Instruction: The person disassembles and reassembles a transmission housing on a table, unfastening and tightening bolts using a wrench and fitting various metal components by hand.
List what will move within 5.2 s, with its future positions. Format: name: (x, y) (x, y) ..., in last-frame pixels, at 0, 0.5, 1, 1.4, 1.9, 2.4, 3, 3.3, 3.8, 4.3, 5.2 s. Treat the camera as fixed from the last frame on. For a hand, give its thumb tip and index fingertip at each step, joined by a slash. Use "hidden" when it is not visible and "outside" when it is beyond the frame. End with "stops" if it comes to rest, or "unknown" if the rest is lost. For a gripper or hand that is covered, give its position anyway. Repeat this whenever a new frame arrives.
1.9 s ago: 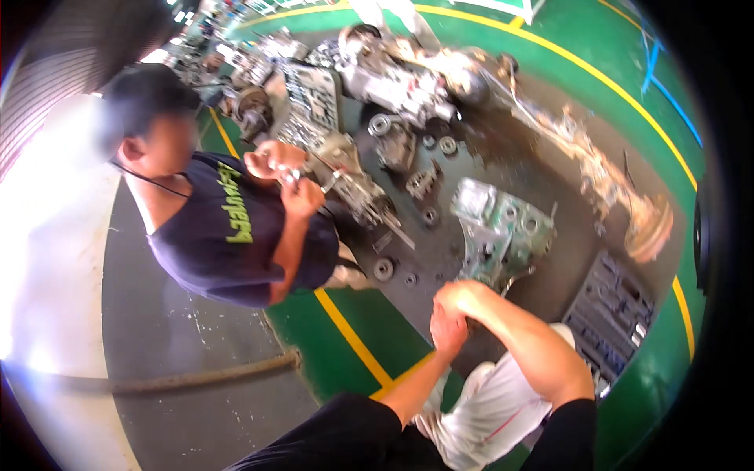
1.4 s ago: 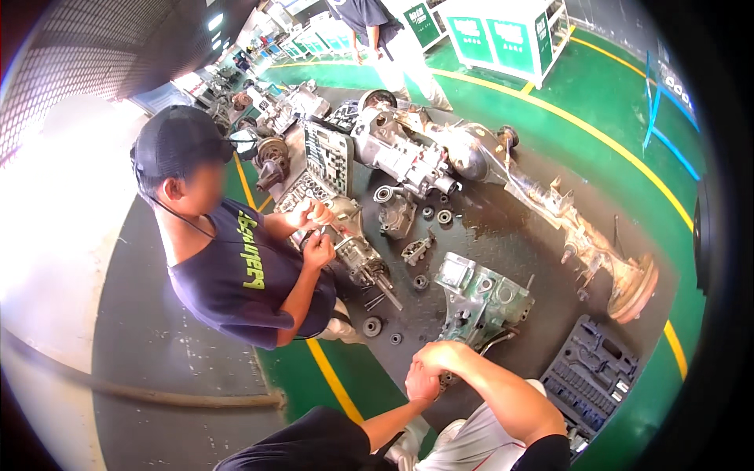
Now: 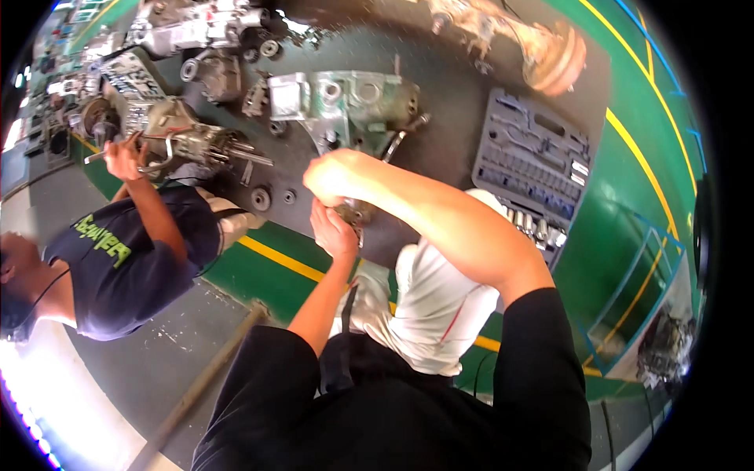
left hand: (327, 209)/(321, 199) (319, 208)/(318, 202) (313, 210)/(311, 203) (319, 205)/(317, 196) (339, 203)/(333, 190) (343, 202)/(336, 190) (343, 200)/(335, 189) (342, 202)/(334, 190) (337, 202)/(331, 191) stops
right hand: (336, 199)/(332, 197) (337, 200)/(330, 198) (324, 203)/(317, 202) (335, 197)/(332, 194) (346, 192)/(330, 186) (344, 186)/(328, 180) (342, 189)/(325, 183) (341, 191)/(325, 184) (344, 193)/(329, 186) (342, 194)/(330, 186) (338, 189)/(326, 183)

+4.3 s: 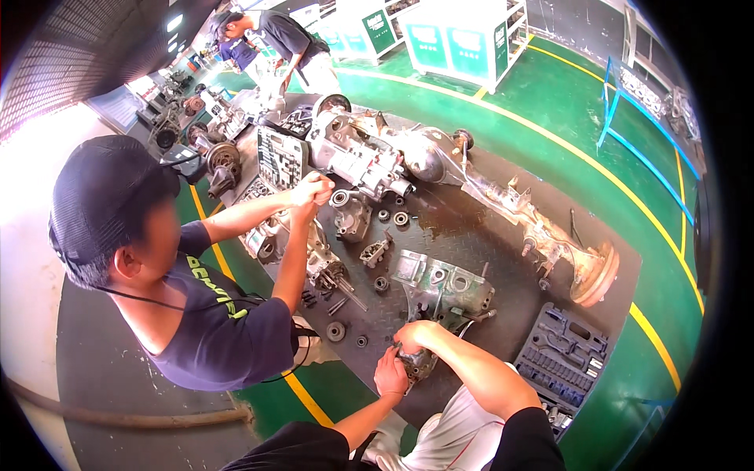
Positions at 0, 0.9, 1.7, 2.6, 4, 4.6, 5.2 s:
small metal bolt: hidden hidden hidden hidden hidden (422, 355) (419, 409)
left hand: (399, 360)/(397, 348) (398, 360)/(396, 349) (397, 361)/(395, 349) (399, 361)/(396, 350) (395, 359)/(391, 349) (410, 349)/(405, 338) (419, 343)/(402, 328)
right hand: (410, 354)/(399, 345) (407, 349)/(396, 342) (405, 351)/(393, 345) (407, 346)/(396, 341) (398, 345)/(395, 346) (416, 359)/(407, 351) (402, 400)/(393, 393)

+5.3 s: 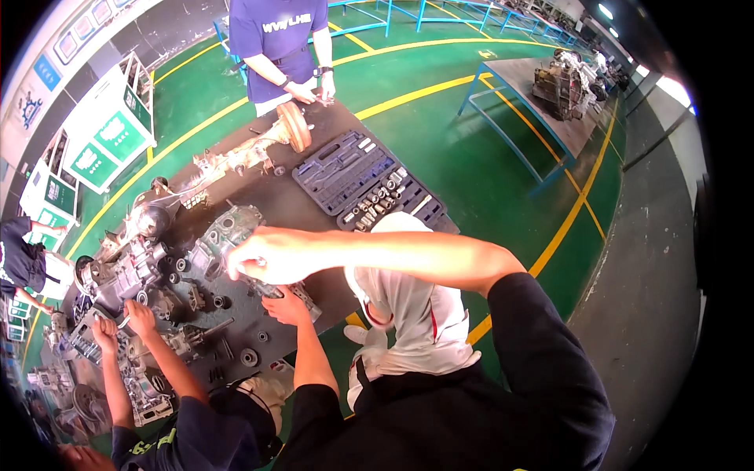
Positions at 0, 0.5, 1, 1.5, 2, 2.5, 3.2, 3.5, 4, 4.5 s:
small metal bolt: (260, 263) (224, 253) hidden hidden hidden (212, 252) (216, 220) (221, 219) (215, 225) (213, 222)
left hand: (278, 284)/(264, 298) (277, 288)/(264, 301) (287, 301)/(276, 304) (288, 303)/(276, 309) (287, 296)/(276, 303) (291, 286)/(274, 296) stops
right hand: (244, 270)/(237, 275) (223, 256)/(214, 261) (243, 291)/(244, 290) (236, 322)/(235, 321) (235, 299)/(234, 297) (214, 253)/(211, 257) (215, 216)/(213, 225) (222, 216)/(219, 224) (213, 220)/(213, 228) (213, 219)/(212, 225)

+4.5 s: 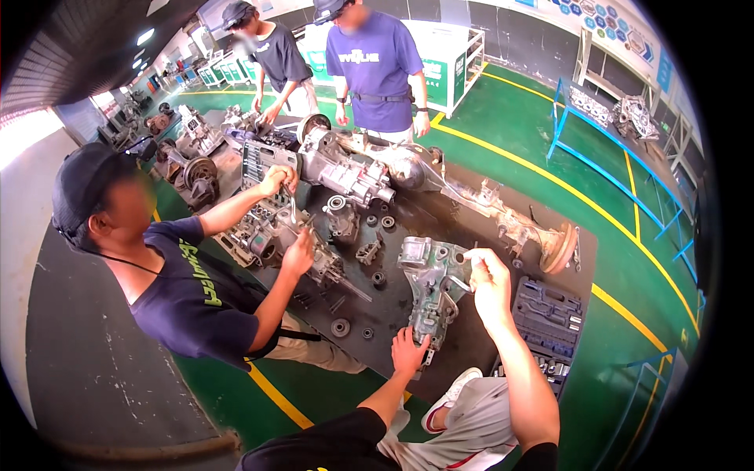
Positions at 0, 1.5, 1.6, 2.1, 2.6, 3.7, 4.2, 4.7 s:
small metal bolt: (470, 259) (458, 267) (456, 267) (448, 264) (446, 261) (456, 289) hidden hidden
right hand: (473, 258)/(466, 260) (461, 266)/(458, 265) (460, 264)/(456, 264) (451, 261)/(447, 261) (447, 260)/(443, 260) (457, 287)/(451, 286) (433, 301)/(423, 274) (437, 297)/(435, 300)

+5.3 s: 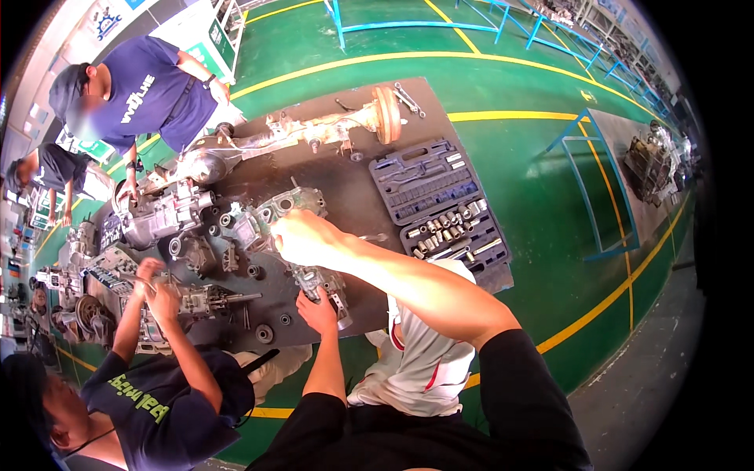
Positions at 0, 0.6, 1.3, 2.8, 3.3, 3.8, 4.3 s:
small metal bolt: hidden (271, 228) (255, 234) (250, 252) (235, 272) (248, 253) (251, 257)
right hand: (282, 240)/(285, 241) (264, 230)/(262, 231) (252, 229)/(251, 245) (236, 257)/(241, 260) (227, 277)/(232, 276) (236, 259)/(240, 265) (236, 266)/(241, 270)

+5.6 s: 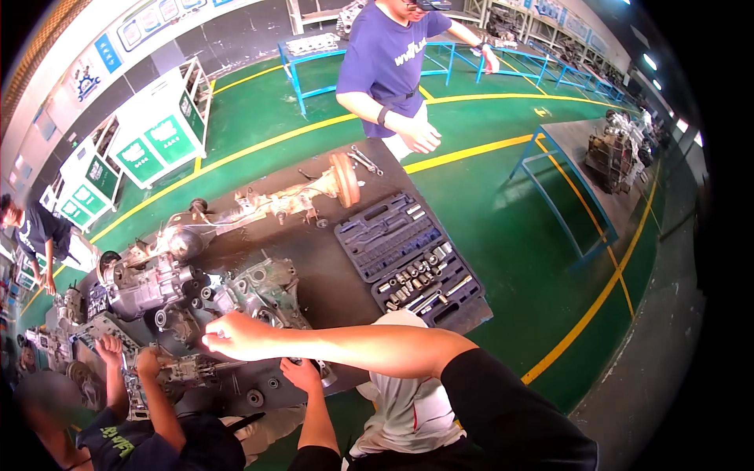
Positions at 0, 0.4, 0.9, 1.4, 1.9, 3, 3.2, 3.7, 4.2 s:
left hand: (300, 352)/(284, 356) (296, 355)/(282, 357) (297, 351)/(278, 353) (649, 233)/(657, 227) unknown
right hand: (207, 341)/(213, 347) (204, 350)/(212, 353) (207, 345)/(216, 348) (191, 370)/(194, 364) (199, 329)/(206, 324) (223, 328)/(224, 311) (200, 315)/(207, 299) (223, 333)/(225, 313) (227, 345)/(229, 332)

